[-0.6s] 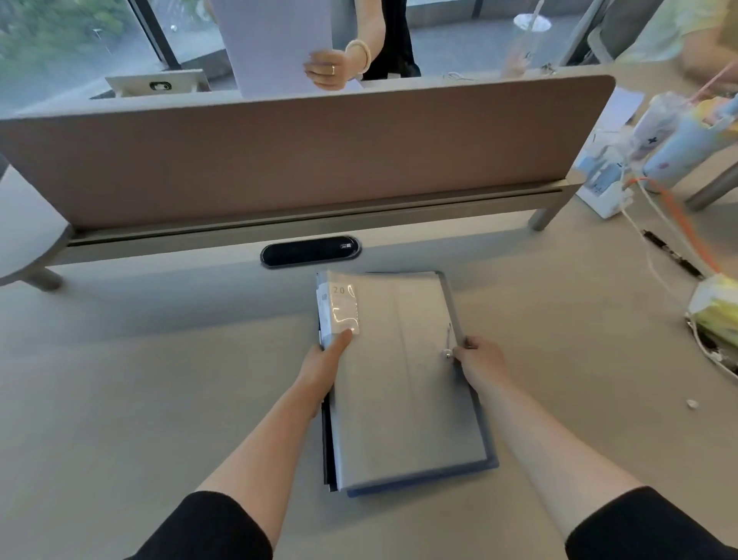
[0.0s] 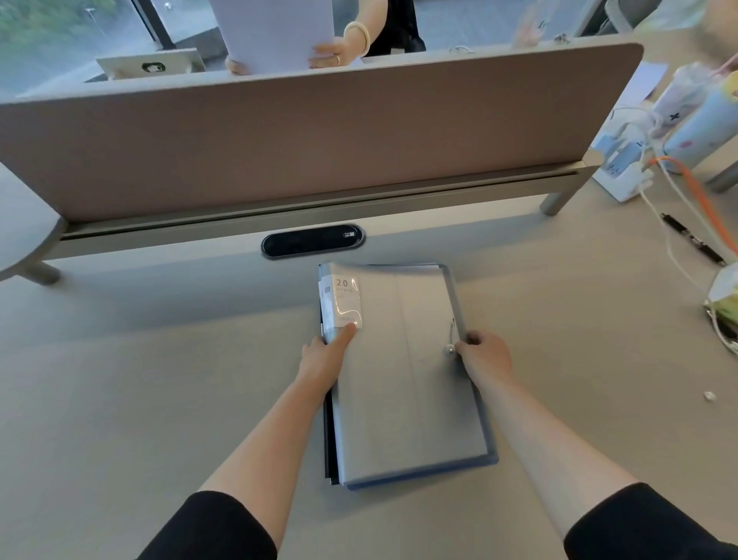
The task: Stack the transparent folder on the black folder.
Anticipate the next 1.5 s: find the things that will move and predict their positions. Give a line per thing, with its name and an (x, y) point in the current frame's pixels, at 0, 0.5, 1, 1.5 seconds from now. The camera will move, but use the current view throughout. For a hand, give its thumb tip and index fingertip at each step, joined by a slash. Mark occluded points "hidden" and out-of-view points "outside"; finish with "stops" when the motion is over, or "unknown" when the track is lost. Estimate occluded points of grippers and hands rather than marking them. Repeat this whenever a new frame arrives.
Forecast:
left hand: (355, 319)/(338, 337) (356, 325)/(342, 345) (351, 329)/(341, 340) (331, 335)/(297, 331)
right hand: (458, 348)/(454, 348) (457, 351)/(454, 346) (470, 353)/(467, 352) (488, 374)/(494, 361)

